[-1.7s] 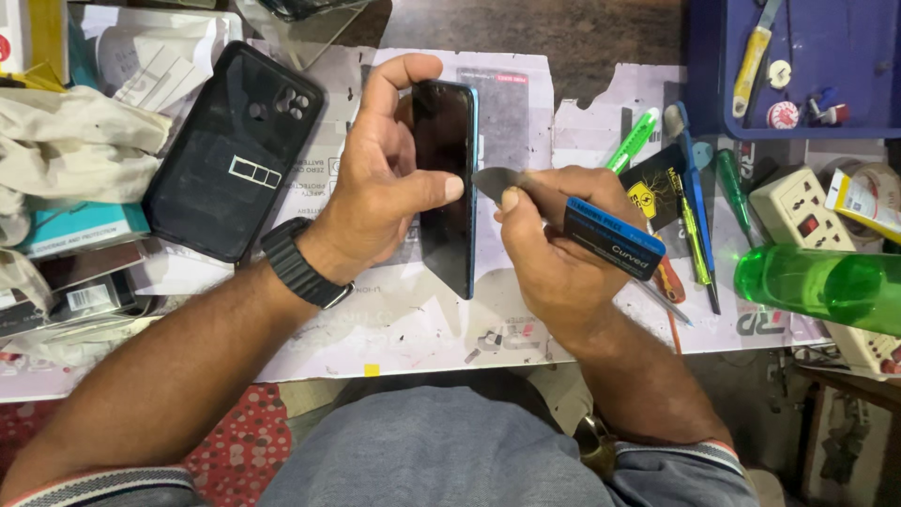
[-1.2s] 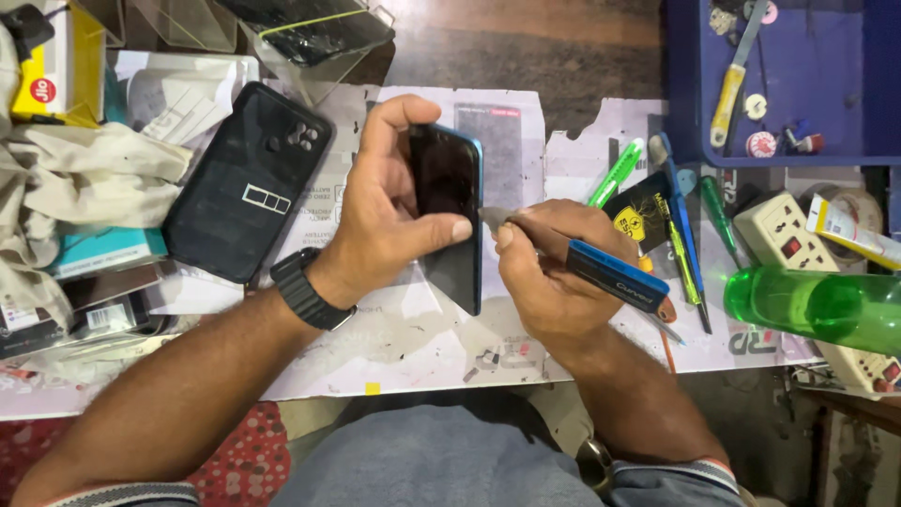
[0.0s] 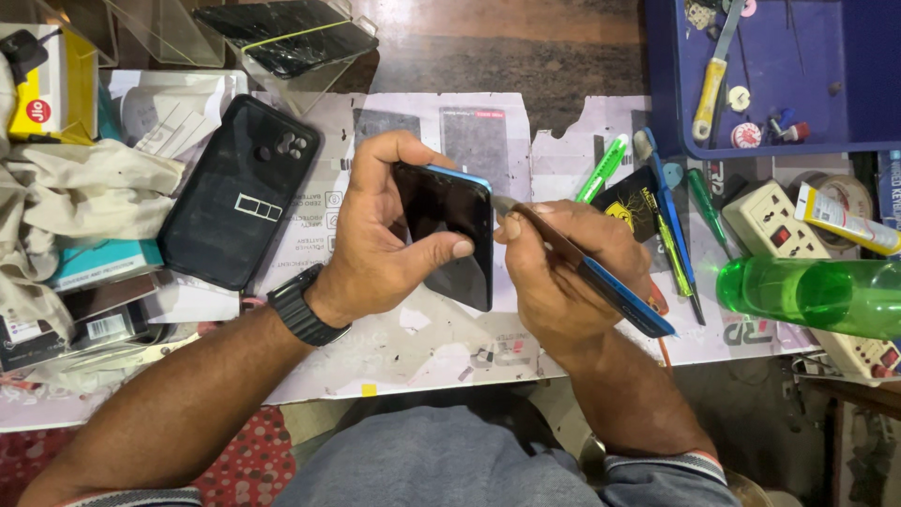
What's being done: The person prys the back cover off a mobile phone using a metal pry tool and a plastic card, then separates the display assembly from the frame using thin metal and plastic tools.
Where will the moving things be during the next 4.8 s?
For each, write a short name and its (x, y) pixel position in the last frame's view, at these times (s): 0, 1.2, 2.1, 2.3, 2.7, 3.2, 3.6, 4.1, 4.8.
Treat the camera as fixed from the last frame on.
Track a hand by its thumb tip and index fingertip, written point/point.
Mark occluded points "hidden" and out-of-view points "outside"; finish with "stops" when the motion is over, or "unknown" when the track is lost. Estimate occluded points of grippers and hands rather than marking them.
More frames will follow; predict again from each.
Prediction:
blue-edged smartphone: (448, 232) (444, 240) (453, 250) (455, 251) (455, 258) (456, 267) (455, 266) (449, 272) (446, 263)
metal pry tool with blue-black handle: (586, 268) (595, 243) (609, 224) (609, 216) (608, 223) (607, 252) (598, 251) (578, 234) (579, 254)
left hand: (471, 248)/(429, 156) (465, 253)/(435, 174) (473, 261)/(450, 184) (472, 261)/(452, 190) (471, 270)/(455, 202) (473, 282)/(460, 215) (472, 280)/(459, 200) (472, 275)/(475, 230) (462, 277)/(466, 231)
right hand: (516, 217)/(551, 210) (520, 212)/(544, 202) (522, 213)/(548, 196) (523, 213)/(557, 200) (525, 223)/(549, 208) (515, 238)/(538, 219) (508, 236)/(527, 219) (501, 236)/(513, 224) (482, 257)/(493, 234)

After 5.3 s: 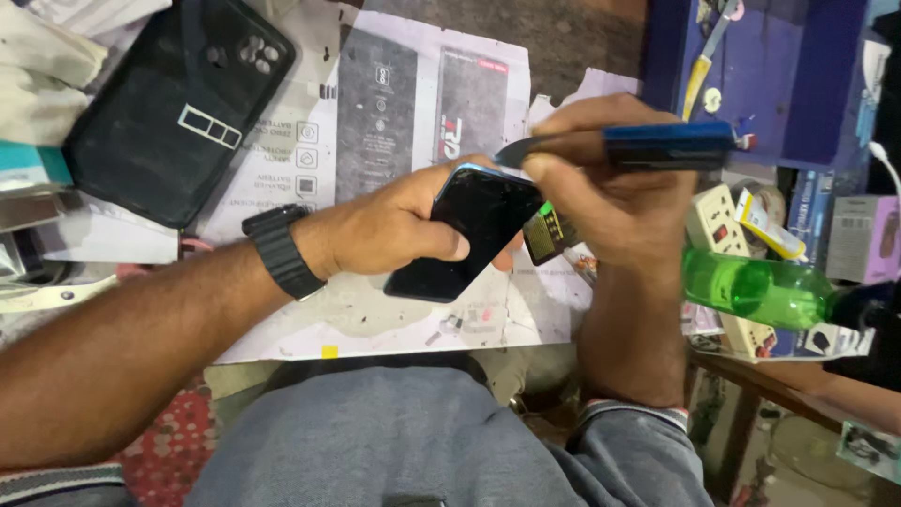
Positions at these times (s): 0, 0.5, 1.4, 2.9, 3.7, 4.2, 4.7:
blue-edged smartphone: (466, 231) (477, 210) (474, 215) (457, 222) (454, 223) (452, 228) (446, 229)
metal pry tool with blue-black handle: (614, 146) (688, 175) (656, 205) (640, 204) (621, 198) (612, 198) (603, 197)
left hand: (456, 250)/(518, 197) (467, 255)/(537, 198) (467, 252)/(538, 197) (468, 253)/(521, 217) (472, 254)/(509, 226) (477, 255)/(506, 219) (475, 264)/(495, 239)
right hand: (544, 160)/(555, 131) (605, 174)/(619, 142) (564, 187)/(585, 161) (547, 187)/(556, 159) (526, 176)/(543, 153) (513, 181)/(536, 160) (506, 180)/(531, 162)

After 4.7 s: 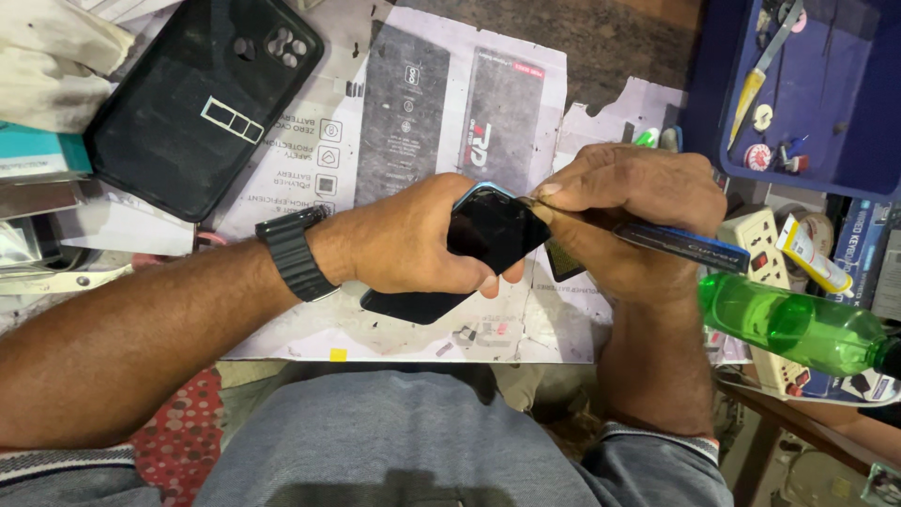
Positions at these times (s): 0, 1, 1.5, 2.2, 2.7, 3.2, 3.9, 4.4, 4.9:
blue-edged smartphone: (465, 249) (463, 245) (470, 244) (473, 239) (468, 247) (469, 251) (475, 227) (470, 237) (473, 238)
metal pry tool with blue-black handle: (633, 232) (622, 237) (634, 223) (648, 240) (643, 241) (631, 143) (563, 139) stops
green utility knife: (646, 139) (646, 139) (646, 139) (646, 139) (646, 139) (646, 139) (646, 139) (601, 150) (783, 148)
left hand: (492, 288)/(515, 263) (492, 284)/(503, 269) (495, 280)/(520, 249) (497, 279)/(530, 243) (491, 290)/(518, 267) (498, 297)/(521, 272) (495, 253)/(525, 215) (489, 261)/(522, 232) (480, 278)/(526, 245)
right hand: (531, 207)/(559, 190) (530, 197)/(549, 184) (537, 194)/(565, 177) (556, 201)/(584, 187) (544, 198)/(574, 192) (554, 171)/(564, 163) (576, 191)/(603, 134) (596, 201)/(656, 133) (664, 169)/(677, 139)

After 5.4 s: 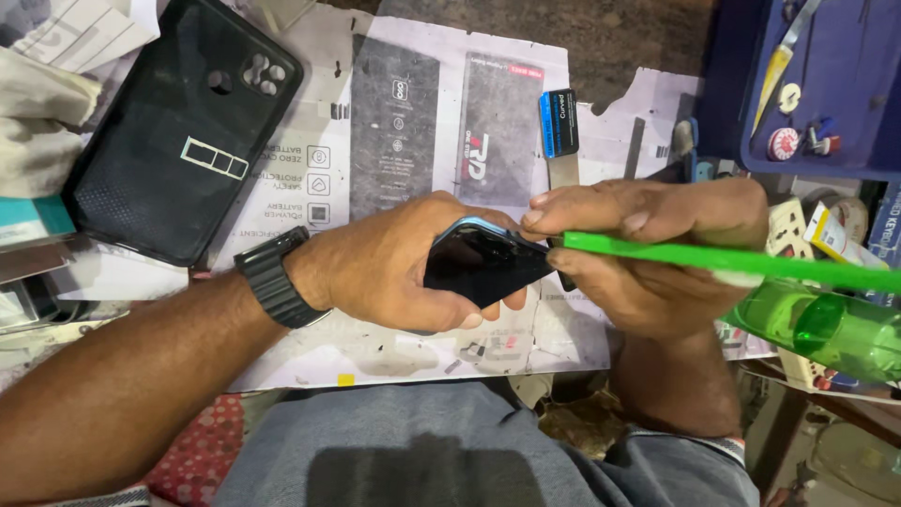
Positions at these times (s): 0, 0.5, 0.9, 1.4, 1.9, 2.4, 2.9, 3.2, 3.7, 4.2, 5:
blue-edged smartphone: (472, 268) (465, 272) (465, 272) (449, 274) (450, 274) (458, 283) (461, 288) (464, 290) (461, 290) (461, 288) (466, 283)
green utility knife: (718, 259) (703, 282) (704, 286) (672, 256) (656, 230) (685, 260) (698, 250) (700, 253) (699, 267) (693, 340) (705, 278)
left hand: (475, 319)/(530, 275) (475, 322)/(509, 292) (477, 319)/(519, 278) (478, 288)/(528, 151) (469, 283)/(520, 159) (462, 303)/(541, 201) (466, 312)/(526, 280) (458, 315)/(528, 281) (463, 315)/(526, 286) (473, 328)/(525, 288) (468, 318)/(531, 296)
right hand: (577, 245)/(640, 202) (554, 229)/(627, 206) (556, 233)/(628, 214) (550, 205)/(590, 178) (542, 206)/(579, 178) (548, 249)/(584, 216) (559, 243)/(590, 210) (554, 246)/(594, 214) (551, 247)/(587, 215) (523, 262)/(567, 250) (553, 252)/(601, 223)

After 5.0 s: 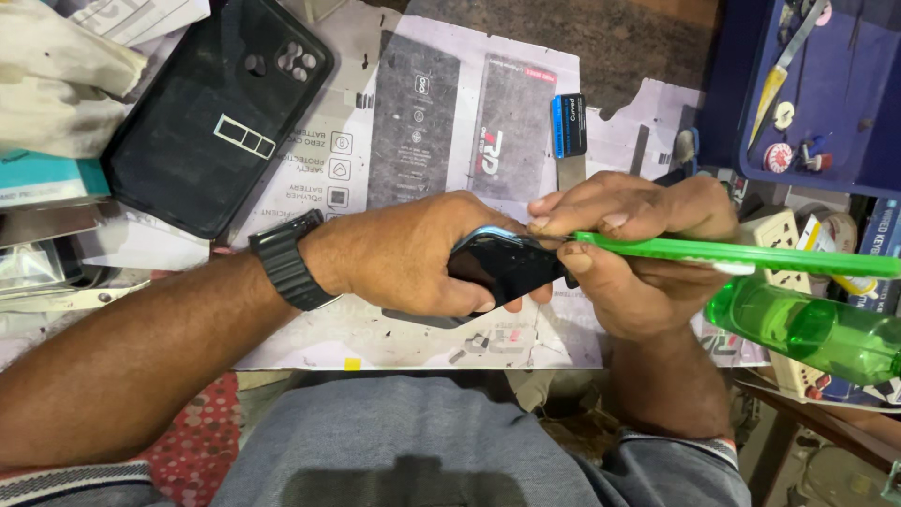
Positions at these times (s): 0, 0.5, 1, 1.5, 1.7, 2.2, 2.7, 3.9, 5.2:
blue-edged smartphone: (486, 273) (495, 266) (494, 256) (491, 256) (496, 263) (478, 230) (446, 252) (501, 266) (510, 226)
green utility knife: (725, 253) (731, 292) (740, 289) (731, 230) (752, 242) (655, 195) (551, 236) (551, 236) (758, 162)
left hand: (486, 306)/(548, 289) (492, 300)/(559, 262) (487, 296)/(552, 267) (491, 298)/(551, 265) (490, 310)/(563, 252) (491, 255)/(540, 201) (466, 261)/(493, 237) (514, 284)/(562, 239) (495, 255)/(558, 230)
right hand: (574, 244)/(622, 215) (579, 270)/(624, 243) (576, 240)/(629, 218) (586, 225)/(633, 204) (607, 248)/(655, 214) (660, 151)/(630, 171) (545, 324)/(571, 289) (647, 439)/(687, 386) (734, 190)/(704, 146)

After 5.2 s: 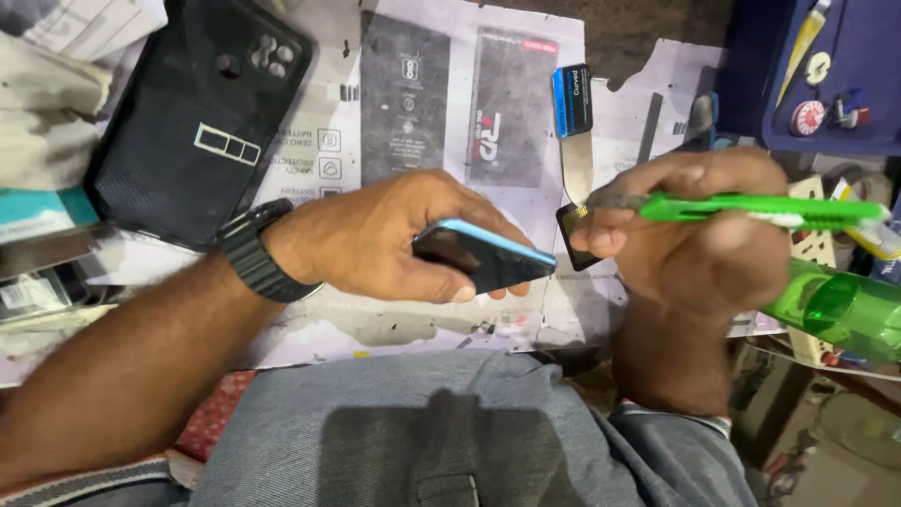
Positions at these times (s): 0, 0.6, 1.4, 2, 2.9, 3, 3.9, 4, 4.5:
green utility knife: (746, 211) (782, 270) (776, 292) (774, 338) (769, 346) (769, 347) (766, 373) (767, 371) (755, 309)
left hand: (462, 294)/(532, 260) (488, 315)/(534, 266) (493, 315)/(534, 272) (484, 322)/(536, 268) (482, 319)/(537, 270) (482, 318)/(537, 269) (490, 312)/(546, 267) (493, 310)/(546, 269) (497, 307)/(536, 259)
right hand: (724, 227)/(688, 179) (635, 277)/(653, 245) (612, 270)/(634, 246) (600, 303)/(628, 281) (594, 305)/(625, 282) (594, 300)/(625, 284) (588, 307)/(624, 290) (590, 299)/(628, 284) (596, 265)/(621, 258)

